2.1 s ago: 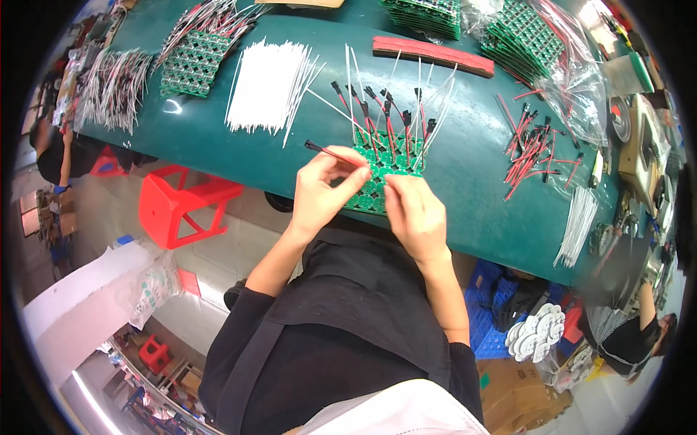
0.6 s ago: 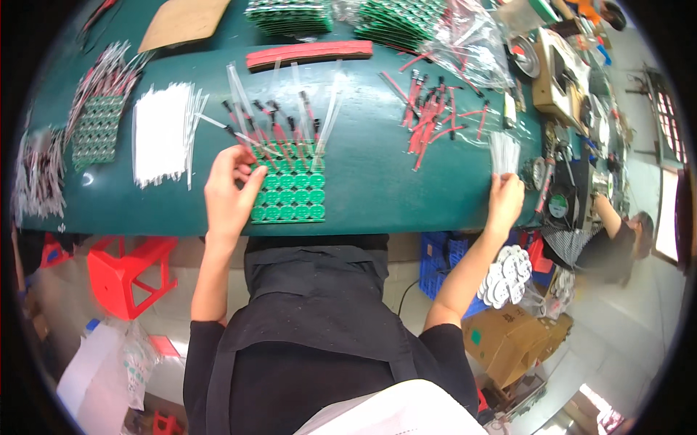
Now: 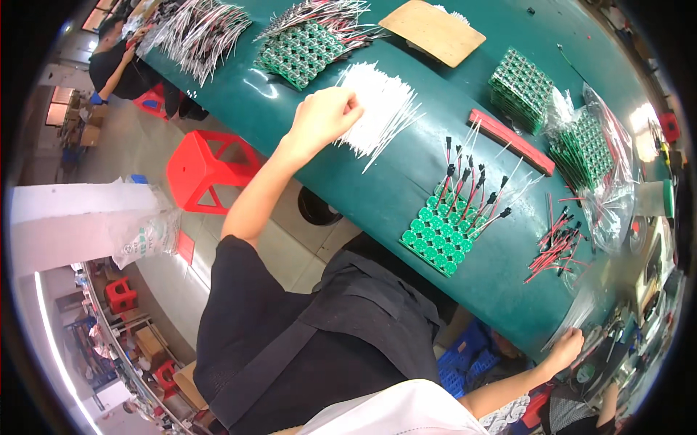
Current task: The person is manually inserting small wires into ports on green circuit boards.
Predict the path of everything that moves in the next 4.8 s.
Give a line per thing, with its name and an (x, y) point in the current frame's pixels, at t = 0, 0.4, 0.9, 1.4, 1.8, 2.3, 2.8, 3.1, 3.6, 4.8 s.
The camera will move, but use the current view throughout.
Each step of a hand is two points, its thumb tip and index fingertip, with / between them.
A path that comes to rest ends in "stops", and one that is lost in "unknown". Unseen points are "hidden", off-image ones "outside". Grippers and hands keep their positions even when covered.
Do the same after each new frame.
bunch of white wires: hidden (360, 109) (364, 122) (387, 181) (414, 190) (417, 193) (419, 195) (419, 196) (432, 195) (439, 208)
bunch of gray wires: (574, 321) (576, 327) (583, 335) (514, 284) (483, 242) (470, 226) (479, 231) (483, 233) (481, 231) (488, 230)
left hand: (368, 117)/(357, 116) (367, 115)/(358, 112) (373, 119)/(372, 121) (401, 185)/(404, 178) (423, 211)/(424, 203) (426, 210)/(426, 201) unknown
right hand: (571, 329)/(573, 332) (572, 335)/(576, 334) (573, 333)/(575, 328) (503, 272)/(505, 270) (451, 231)/(458, 229) (445, 222)/(452, 220) (451, 226)/(460, 221) (456, 228)/(463, 226) (455, 227)/(463, 225) (466, 229)/(474, 227)

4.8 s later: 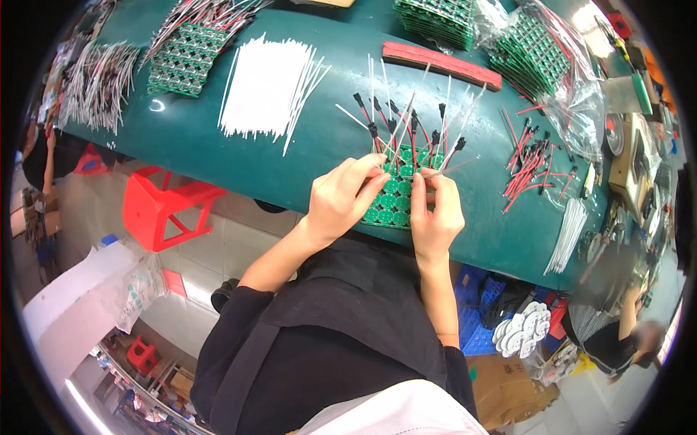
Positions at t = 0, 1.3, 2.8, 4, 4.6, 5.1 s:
bunch of white wires: (379, 165) (399, 157) hidden hidden hidden hidden
red and black connector wire: hidden hidden (514, 190) (405, 201) (415, 192) (423, 195)
left hand: (383, 174)/(380, 162) (400, 177)/(397, 156) (430, 234)/(434, 223) (414, 201)/(420, 193) (419, 196)/(421, 185) (417, 191)/(420, 182)
right hand: (419, 176)/(427, 172) (431, 179)/(439, 173) (508, 201)/(514, 206) (431, 214)/(432, 211) (480, 197)/(488, 197) (509, 199)/(512, 205)

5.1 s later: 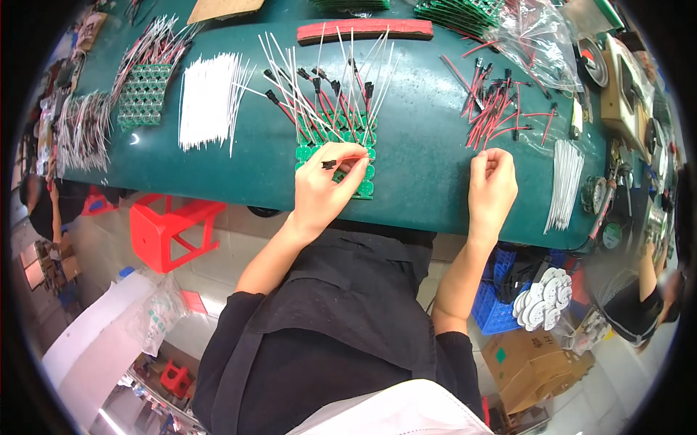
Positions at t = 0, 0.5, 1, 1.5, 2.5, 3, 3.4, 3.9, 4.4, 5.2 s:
red and black connector wire: (343, 161) (347, 164) (353, 125) (361, 121) (361, 121) (361, 121) (361, 121) hidden hidden hidden
red and black connector wire: (501, 134) (494, 151) (472, 163) (340, 178) (328, 156) (360, 120) (353, 123) stops
red and black connector wire: hidden hidden hidden hidden (488, 145) (464, 164) (456, 165) (438, 164) (435, 167) (330, 170)
red and black connector wire: hidden hidden hidden hidden hidden (474, 156) (459, 167) (453, 163) (480, 138) (447, 129)
left hand: (363, 162)/(361, 151) (364, 161)/(361, 157) (372, 156)/(360, 147) (367, 194)/(366, 182) (352, 160)/(345, 155) (361, 157)/(349, 144) (386, 193)/(383, 188) (428, 191)/(423, 192) (426, 193)/(422, 195) (349, 189)/(350, 179)
right hand: (481, 153)/(487, 158) (483, 174)/(486, 160) (440, 183)/(440, 178) (375, 195)/(382, 189) (496, 167)/(493, 168) (469, 181)/(461, 182) (446, 196)/(445, 197) (445, 200)/(447, 196) (477, 160)/(481, 159) (368, 201)/(372, 193)

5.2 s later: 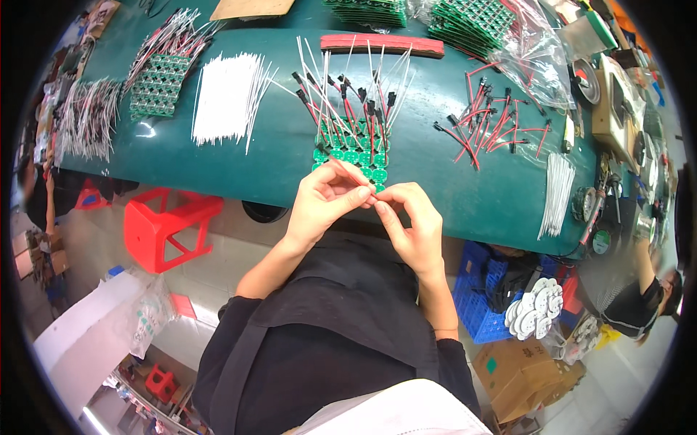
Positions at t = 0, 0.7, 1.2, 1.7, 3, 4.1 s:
red and black connector wire: (346, 172) (328, 158) (333, 161) (330, 155) (338, 133) (338, 133)
red and black connector wire: (460, 139) (460, 139) (460, 139) (460, 139) (450, 138) (404, 171)
red and black connector wire: hidden (499, 134) (498, 149) (503, 160) (310, 160) (331, 134)
left hand: (363, 190)/(364, 181) (347, 163)/(341, 159) (348, 164)/(341, 160) (350, 163)/(340, 160) (335, 162)/(333, 155) (339, 160)/(327, 147)
right hand: (380, 202)/(384, 195) (471, 165)/(477, 165) (487, 169)/(486, 168) (479, 182)/(479, 169) (463, 168)/(474, 168) (407, 190)/(406, 183)

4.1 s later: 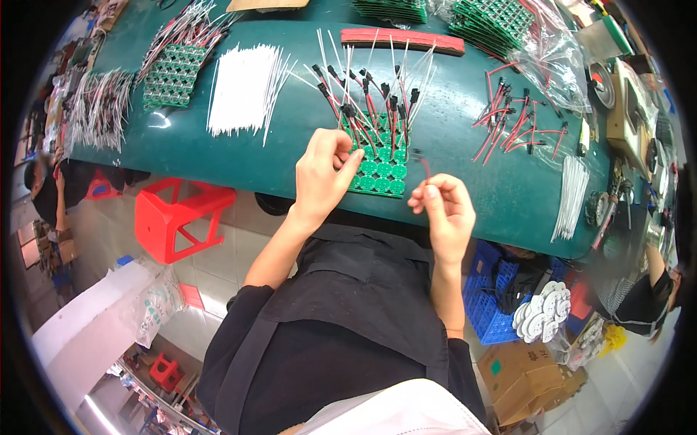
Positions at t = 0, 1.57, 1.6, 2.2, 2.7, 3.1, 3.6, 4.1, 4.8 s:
red and black connector wire: (426, 169) (322, 159) (321, 159) (331, 155) (330, 131) (333, 129) (337, 127) stops
bunch of white wires: hidden hidden hidden hidden hidden hidden (247, 93) (229, 77) (299, 136)
bunch of gray wires: hidden hidden hidden hidden (571, 187) (574, 185) (581, 207) (534, 193) (436, 165)
left hand: (359, 154)/(348, 141) (338, 154)/(332, 151) (338, 154)/(332, 151) (342, 154)/(335, 147) (342, 150)/(329, 130) (345, 157)/(327, 136) (251, 97)/(240, 100) (231, 84)/(233, 88) (322, 152)/(321, 141)
right hand: (428, 187)/(426, 180) (410, 173)/(411, 169) (410, 173)/(411, 170) (409, 173)/(411, 169) (561, 201)/(566, 202) (568, 208)/(571, 209) (585, 206)/(587, 205) (510, 190)/(513, 183) (395, 169)/(401, 163)

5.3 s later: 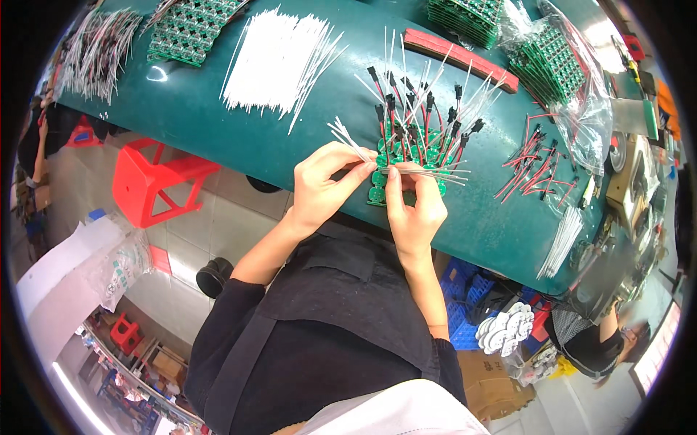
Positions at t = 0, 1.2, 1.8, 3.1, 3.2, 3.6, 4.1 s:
bunch of white wires: (352, 142) (392, 142) (355, 154) (371, 166) (377, 167) stops
bunch of gray wires: (427, 173) (445, 171) (418, 164) (454, 172) (456, 173) (452, 171) (464, 172)
left hand: (369, 166)/(370, 156) (373, 166)/(377, 151) (381, 172)/(380, 162) (394, 176)/(392, 167) (398, 176)/(396, 167) stops
right hand: (393, 171)/(399, 168) (411, 173)/(418, 171) (404, 172)/(414, 167) unknown

